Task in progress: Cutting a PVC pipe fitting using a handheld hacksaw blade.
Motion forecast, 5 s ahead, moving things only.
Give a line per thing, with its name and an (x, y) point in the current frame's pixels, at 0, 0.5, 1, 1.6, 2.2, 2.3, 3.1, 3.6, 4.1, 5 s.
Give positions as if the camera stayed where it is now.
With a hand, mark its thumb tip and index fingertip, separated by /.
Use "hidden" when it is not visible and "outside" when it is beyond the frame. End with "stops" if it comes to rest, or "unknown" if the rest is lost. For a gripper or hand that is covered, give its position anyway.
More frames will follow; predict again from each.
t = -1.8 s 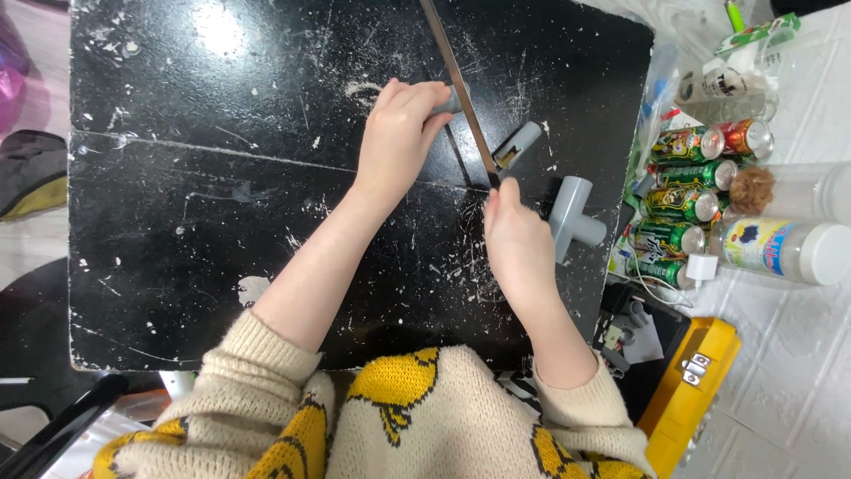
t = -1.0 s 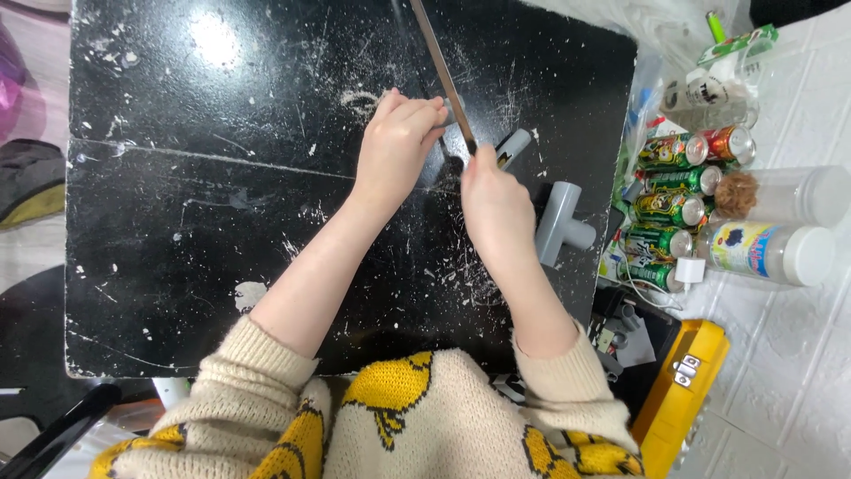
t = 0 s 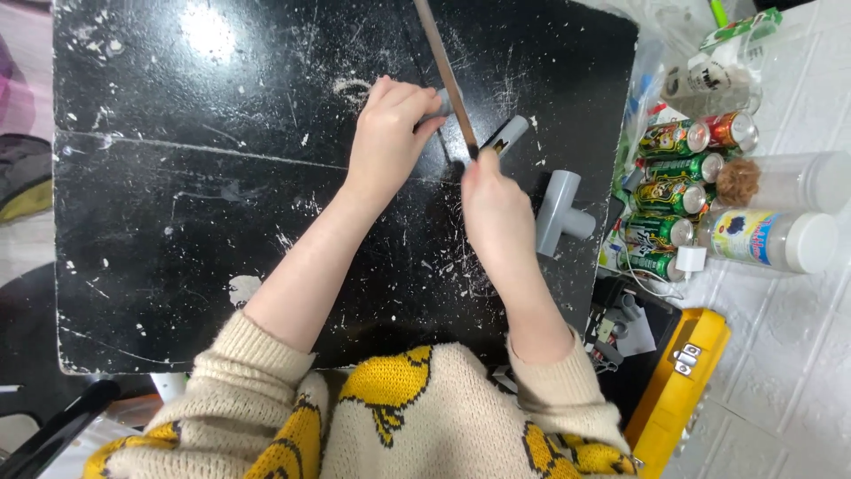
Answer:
rusty saw blade with black handle: (445, 76) (453, 93) (448, 77) (443, 67) (443, 65) (444, 67) (444, 70) (451, 84) (449, 76) (455, 98)
right hand: (470, 168)/(476, 173) (483, 195)/(488, 210) (473, 164)/(481, 169) (465, 146)/(473, 155) (465, 147)/(474, 156) (465, 145)/(475, 154) (467, 146)/(476, 156) (481, 173)/(483, 189) (470, 155)/(475, 165) (483, 187)/(486, 204)

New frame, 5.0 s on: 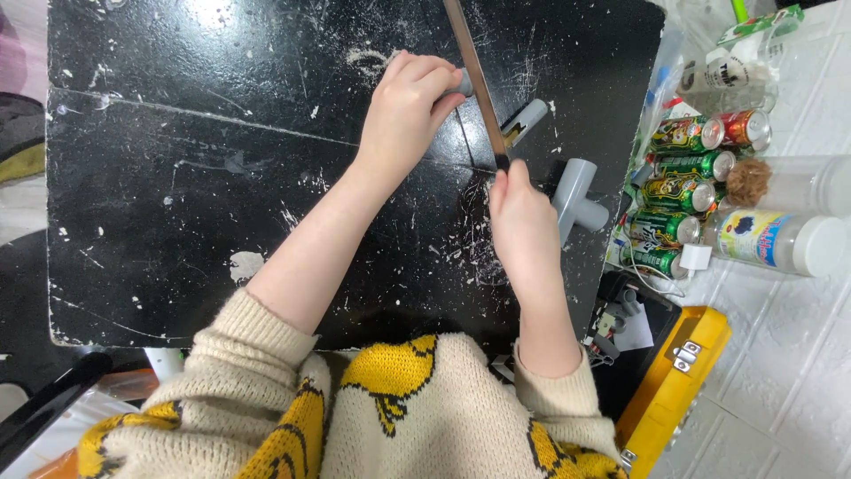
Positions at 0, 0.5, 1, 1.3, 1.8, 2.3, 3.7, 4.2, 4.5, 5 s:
rusty saw blade with black handle: (476, 76) (533, 39) (494, 29) (458, 40) (461, 51) (464, 51) (468, 56) (469, 59) (469, 56) (496, 55)
left hand: (462, 97)/(454, 88) (462, 95)/(459, 69) (456, 101)/(460, 63) (464, 99)/(457, 63) (463, 106)/(460, 86) (461, 101)/(455, 89) (467, 107)/(462, 91) (465, 107)/(457, 96) (467, 99)/(459, 85) (465, 104)/(457, 89)
right hand: (499, 172)/(501, 190) (524, 123)/(515, 129) (511, 127)/(505, 126) (494, 138)/(492, 134) (494, 137)/(493, 131) (499, 141)/(495, 138) (500, 137)/(492, 138) (502, 136)/(492, 144) (497, 131)/(485, 136) (514, 132)/(497, 135)

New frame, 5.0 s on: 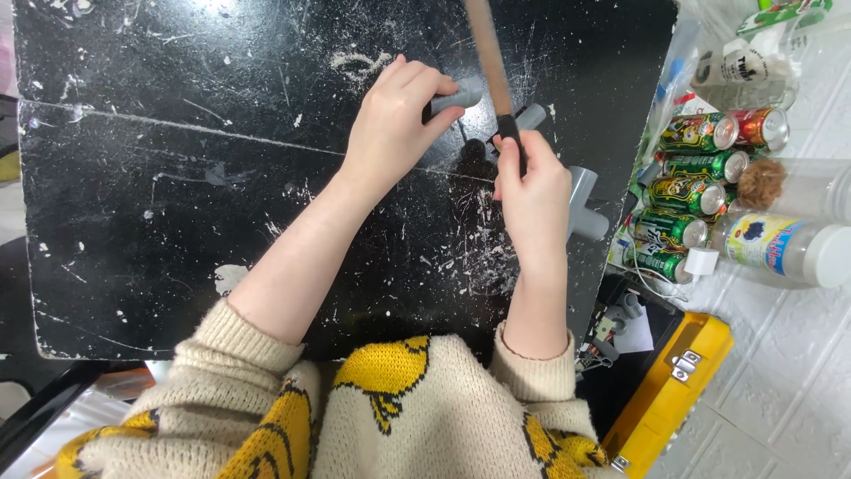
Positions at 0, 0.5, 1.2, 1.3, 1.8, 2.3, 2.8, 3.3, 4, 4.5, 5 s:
rusty saw blade with black handle: (491, 60) (464, 58) (470, 78) (459, 54) (471, 84) (459, 48) (477, 103) (465, 50) (493, 35) (469, 46) (419, 40)
short gray PVC pipe fitting: (453, 100) (449, 90) (446, 87) (446, 91) (446, 92) (447, 93) (447, 90) (448, 90) (452, 91) (453, 87) (446, 75)
left hand: (459, 110)/(449, 95) (455, 103)/(445, 92) (454, 102)/(447, 87) (453, 102)/(445, 89) (453, 106)/(451, 78) (452, 106)/(451, 82) (455, 105)/(451, 80) (452, 107)/(449, 86) (448, 107)/(460, 64) (454, 102)/(458, 68) (438, 95)/(438, 62)
right hand: (508, 143)/(491, 145) (491, 150)/(484, 153) (498, 191)/(495, 191) (487, 153)/(489, 160) (501, 194)/(502, 197) (482, 140)/(488, 144) (505, 217)/(505, 229) (491, 133)/(486, 145) (503, 144)/(490, 139) (490, 151)/(485, 143) (471, 155)/(485, 137)

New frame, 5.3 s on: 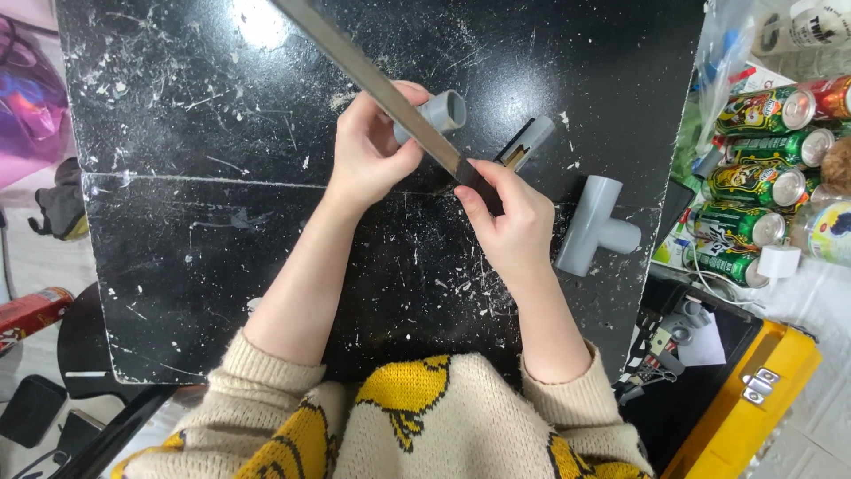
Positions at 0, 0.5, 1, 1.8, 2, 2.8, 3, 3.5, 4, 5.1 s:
rusty saw blade with black handle: (376, 85) (359, 99) (377, 93) (384, 92) (389, 90) (408, 90) (409, 89) (408, 91) (410, 91) (439, 77)
short gray PVC pipe fitting: (431, 118) (436, 132) (441, 130) (447, 134) (446, 136) (451, 138) (449, 129) (451, 134) (444, 132) (454, 142)
left hand: (423, 133)/(423, 102) (443, 152)/(440, 121) (443, 147)/(441, 117) (441, 145)/(443, 123) (448, 158)/(441, 128) (455, 155)/(461, 118) (444, 135)/(455, 120) (453, 156)/(448, 121) (436, 135)/(453, 118) (466, 161)/(455, 140)
right hand: (459, 191)/(473, 165) (457, 197)/(480, 149) (459, 193)/(483, 146) (459, 194)/(486, 143) (459, 194)/(487, 141) (469, 191)/(495, 139) (464, 191)/(488, 141) (464, 190)/(492, 138) (465, 192)/(488, 142) (472, 186)/(500, 138)

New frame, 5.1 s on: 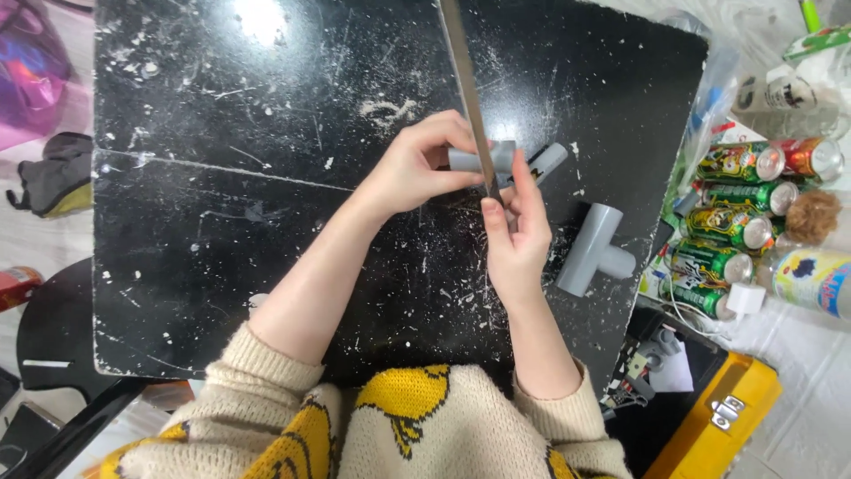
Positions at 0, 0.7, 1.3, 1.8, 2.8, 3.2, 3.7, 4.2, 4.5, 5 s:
left hand: (489, 177)/(482, 156) (481, 171)/(474, 145) (483, 166)/(492, 149) (487, 182)/(479, 157) (486, 181)/(486, 137) (479, 173)/(467, 150) (472, 161)/(472, 140) (475, 173)/(469, 143) (481, 176)/(476, 148) (483, 179)/(480, 142)
right hand: (489, 200)/(520, 158) (491, 200)/(521, 157) (492, 203)/(518, 158) (487, 201)/(516, 159) (497, 199)/(512, 160) (490, 200)/(506, 165) (493, 198)/(505, 169) (496, 197)/(509, 161) stops

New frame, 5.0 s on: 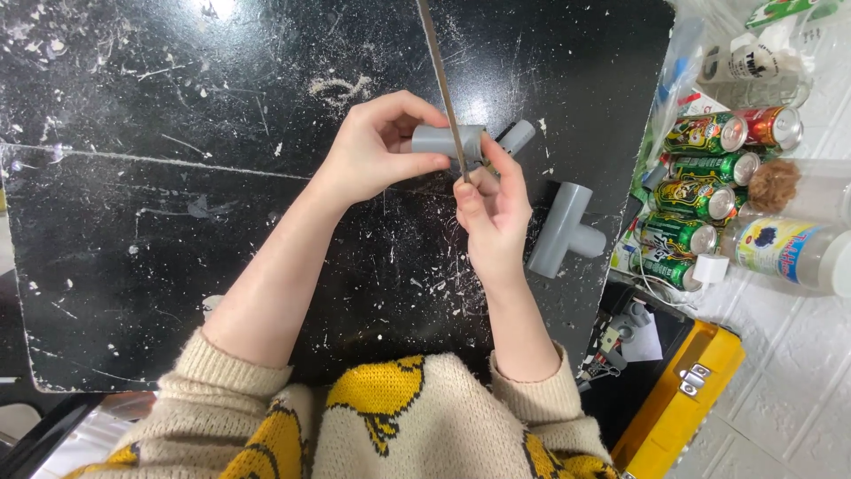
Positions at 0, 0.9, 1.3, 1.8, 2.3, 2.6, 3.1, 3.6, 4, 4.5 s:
rusty saw blade with black handle: (443, 85) (435, 87) (395, 88) (420, 91) (419, 93) (418, 95) (427, 94) (430, 92) (432, 92) (410, 94)
left hand: (451, 164)/(446, 124) (435, 129)/(448, 126) (420, 108)/(438, 133) (426, 126)/(441, 117) (441, 158)/(438, 135) (434, 137)/(439, 136) (429, 134)/(437, 124) (441, 154)/(433, 132) (440, 143)/(437, 136) (427, 123)/(447, 118)
right hand: (466, 183)/(483, 140) (460, 186)/(479, 136) (448, 194)/(474, 139) (455, 189)/(482, 141) (459, 187)/(492, 136) (459, 188)/(481, 141) (458, 186)/(486, 138) (459, 183)/(486, 135) (463, 186)/(483, 141) (453, 190)/(476, 142)

